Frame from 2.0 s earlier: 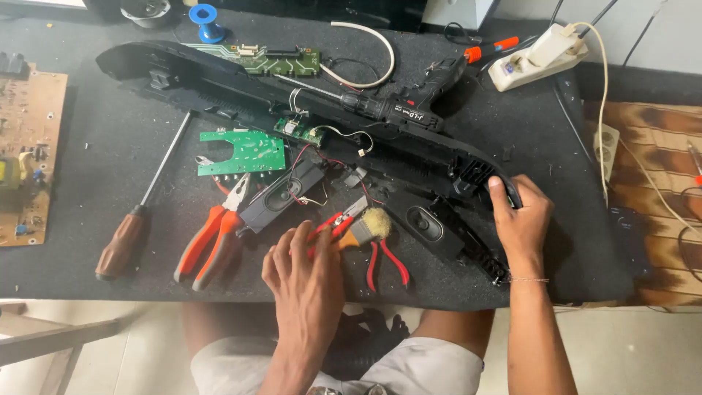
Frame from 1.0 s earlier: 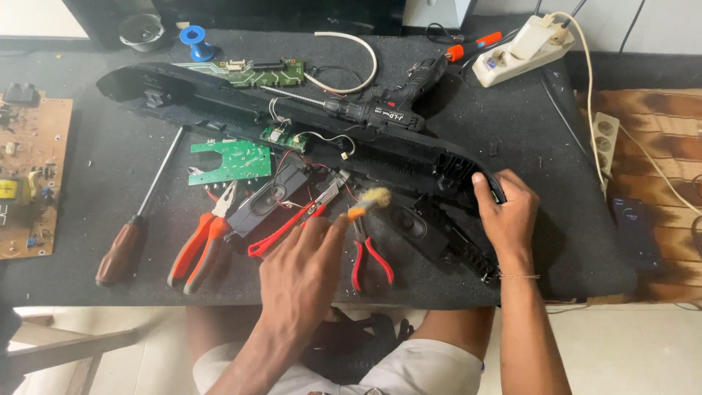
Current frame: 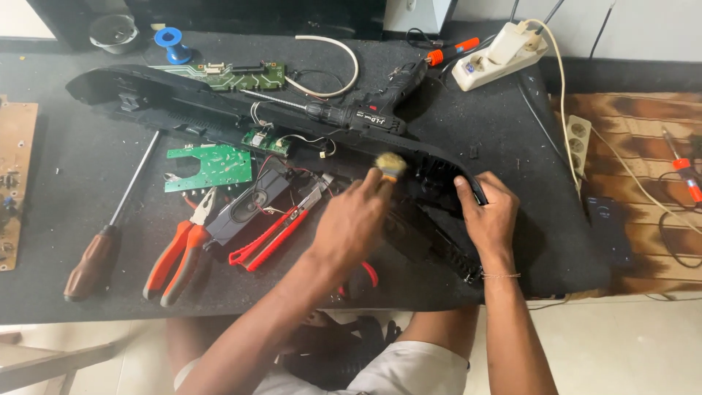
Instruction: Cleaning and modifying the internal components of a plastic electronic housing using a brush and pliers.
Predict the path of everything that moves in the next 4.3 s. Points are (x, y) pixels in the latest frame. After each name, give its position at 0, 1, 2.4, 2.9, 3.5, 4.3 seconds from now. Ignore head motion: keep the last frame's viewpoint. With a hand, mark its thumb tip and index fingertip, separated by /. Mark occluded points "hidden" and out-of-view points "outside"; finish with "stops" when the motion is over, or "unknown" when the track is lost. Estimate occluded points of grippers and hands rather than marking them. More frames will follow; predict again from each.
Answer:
orange-handled paintbrush: (383, 183) (381, 166) (404, 192) (400, 189) (399, 181) (311, 250)
left hand: (377, 203)/(384, 195) (373, 169)/(376, 173) (397, 195)/(391, 208) (395, 195)/(388, 203) (394, 184)/(388, 194) (303, 265)/(315, 262)

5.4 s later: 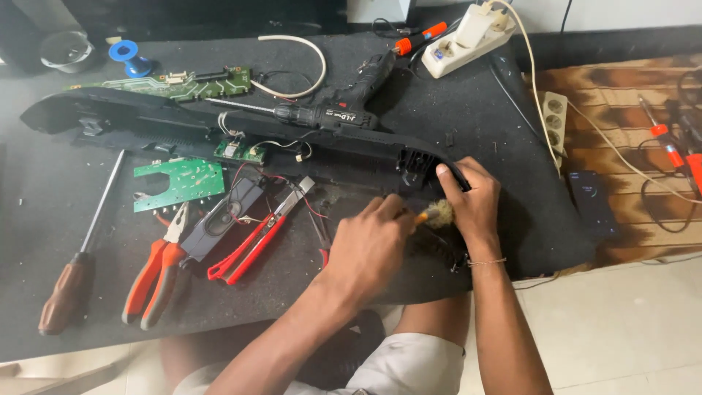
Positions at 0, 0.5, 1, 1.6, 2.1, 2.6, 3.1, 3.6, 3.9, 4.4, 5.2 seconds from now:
orange-handled paintbrush: (419, 219) (415, 193) (436, 204) (438, 200) (433, 189) (405, 193) (395, 171) (414, 180) (425, 185) (413, 175) (414, 183)
left hand: (407, 227)/(410, 226) (400, 209)/(402, 202) (425, 225)/(423, 211) (429, 220)/(423, 222) (426, 218)/(416, 198) (400, 211)/(403, 193) (391, 183)/(384, 180) (413, 180)/(397, 186) (404, 176)/(395, 182) (402, 175)/(388, 178) (389, 186)/(383, 188)
right hand: (441, 165)/(443, 181) (453, 165)/(445, 190) (470, 160)/(453, 187) (467, 163)/(451, 182) (466, 162)/(451, 183) (467, 158)/(456, 189) (465, 161)/(450, 184) (464, 161)/(450, 184) (465, 160)/(450, 189) stops

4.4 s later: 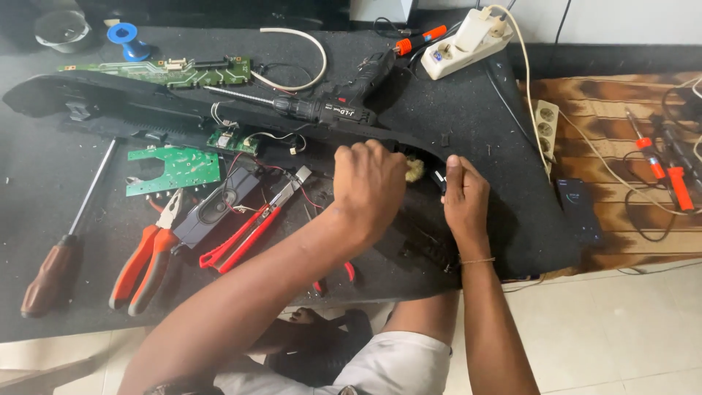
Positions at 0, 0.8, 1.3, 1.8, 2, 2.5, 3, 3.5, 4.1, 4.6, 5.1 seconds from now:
orange-handled paintbrush: (407, 170) (408, 177) (430, 204) (408, 182) (381, 185) (288, 260) (271, 258) (284, 250) stops
red-handled cutter: (254, 223) (254, 223) (254, 223) (254, 223) (254, 223) (254, 223) (254, 223) (255, 224) (278, 252) (386, 210) (385, 208)
left hand: (397, 171)/(383, 175) (383, 181)/(377, 183) (408, 201)/(402, 207) (396, 189)/(388, 187) (366, 195)/(362, 189) (274, 286)/(285, 259) (273, 268)/(268, 247) (249, 251)/(240, 233) (269, 273)/(274, 265) (385, 227)/(376, 190) (383, 225)/(372, 192)
right hand: (457, 159)/(446, 188) (455, 159)/(445, 190) (456, 158)/(449, 190) (454, 159)/(446, 190) (455, 159)/(446, 189) (456, 161)/(454, 191) (458, 161)/(454, 189) (456, 162)/(455, 192) (450, 163)/(446, 191) (434, 173)/(438, 180) (434, 172)/(434, 178)

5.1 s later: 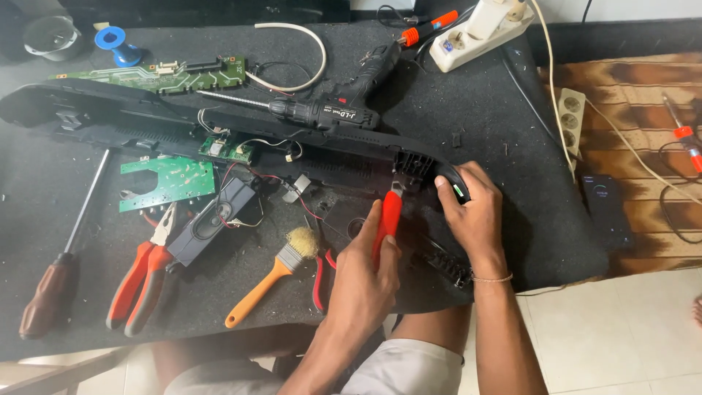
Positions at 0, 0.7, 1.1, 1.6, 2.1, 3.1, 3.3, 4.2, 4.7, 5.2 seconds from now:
left hand: (386, 239)/(375, 200) (391, 239)/(379, 200) (388, 240)/(379, 201) (391, 243)/(381, 206) (388, 243)/(379, 203) (395, 251)/(380, 206) stops

